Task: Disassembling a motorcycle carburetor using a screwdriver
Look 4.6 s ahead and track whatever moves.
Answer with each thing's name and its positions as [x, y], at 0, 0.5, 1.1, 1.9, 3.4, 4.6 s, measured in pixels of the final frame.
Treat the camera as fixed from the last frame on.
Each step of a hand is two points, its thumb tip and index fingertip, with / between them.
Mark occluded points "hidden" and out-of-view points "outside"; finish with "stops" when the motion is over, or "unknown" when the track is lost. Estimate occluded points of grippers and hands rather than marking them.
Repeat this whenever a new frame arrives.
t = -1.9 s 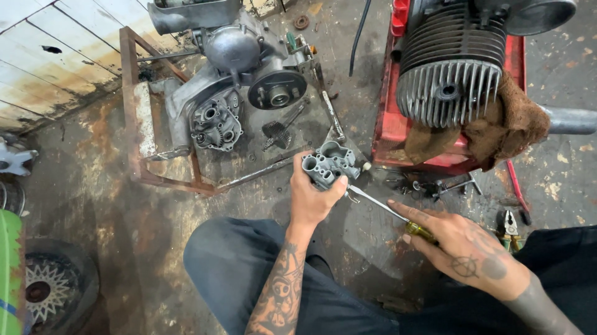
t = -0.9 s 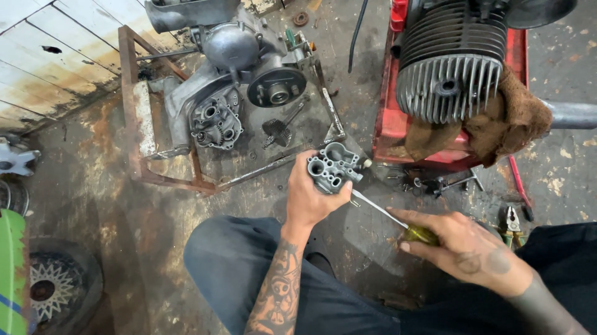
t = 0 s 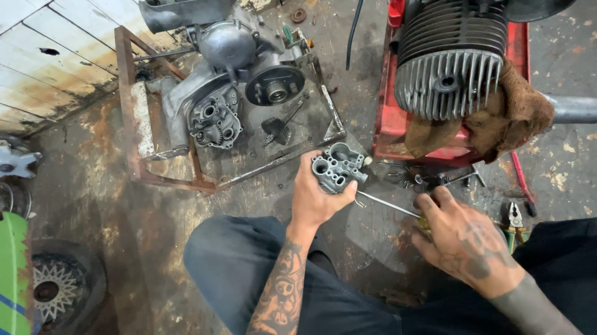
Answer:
left hand: [351, 186]/[324, 155] [352, 185]/[326, 157] [356, 185]/[331, 158] [361, 187]/[335, 161] stops
right hand: [420, 238]/[425, 196] [427, 233]/[413, 204] [433, 229]/[411, 200] [432, 235]/[418, 205] [423, 227]/[421, 217] [420, 227]/[417, 215]

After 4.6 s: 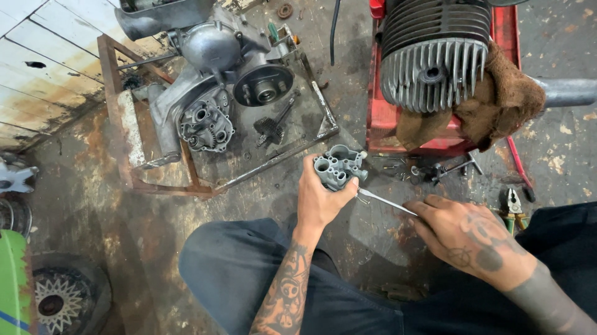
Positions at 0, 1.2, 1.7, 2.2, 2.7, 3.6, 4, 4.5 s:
yellow-handled flathead screwdriver: [408, 211] [406, 211] [405, 212] [405, 210] [406, 212] [395, 210] [400, 209] [404, 208]
right hand: [415, 223]/[411, 211] [415, 225]/[410, 209] [416, 226]/[409, 212] [413, 230]/[407, 203] [419, 234]/[411, 207] [409, 233]/[400, 203] [415, 230]/[406, 200] [422, 225]/[414, 203]

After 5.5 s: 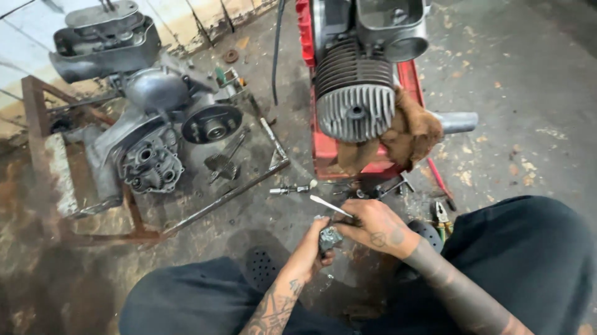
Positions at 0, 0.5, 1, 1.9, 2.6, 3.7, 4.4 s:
gray metal carburetor body: [329, 239] [332, 239] [333, 240] [330, 241] [328, 241] [328, 246] [321, 213]
yellow-handled flathead screwdriver: [347, 214] [347, 218] [349, 218] [347, 217] [345, 218] [343, 233] [354, 226]
left hand: [323, 219]/[335, 230] [324, 218]/[339, 231] [324, 219]/[338, 233] [322, 219]/[339, 235] [320, 221]/[338, 236] [321, 226]/[333, 235] [344, 220]/[323, 202]
right hand: [340, 230]/[342, 220] [343, 230]/[342, 223] [346, 234]/[344, 219] [347, 233]/[349, 219] [348, 233]/[343, 216] [348, 239]/[342, 226] [324, 255]/[335, 186]

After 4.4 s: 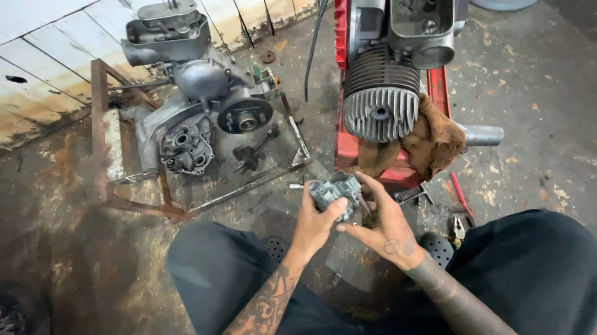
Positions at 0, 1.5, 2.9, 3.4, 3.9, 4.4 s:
gray metal carburetor body: [336, 194] [361, 181] [355, 189] [358, 191] [353, 192] [348, 192]
yellow-handled flathead screwdriver: [366, 208] [385, 201] [387, 208] [387, 210] [388, 214] [382, 212]
left hand: [357, 202]/[338, 187] [357, 192]/[353, 177] [358, 209]/[349, 185] [357, 210]/[351, 182] [352, 212]/[346, 178] [349, 215]/[338, 179]
right hand: [334, 231]/[353, 170] [363, 210]/[377, 181] [363, 220]/[360, 193] [363, 220]/[364, 192] [363, 223]/[363, 197] [361, 221]/[357, 197]

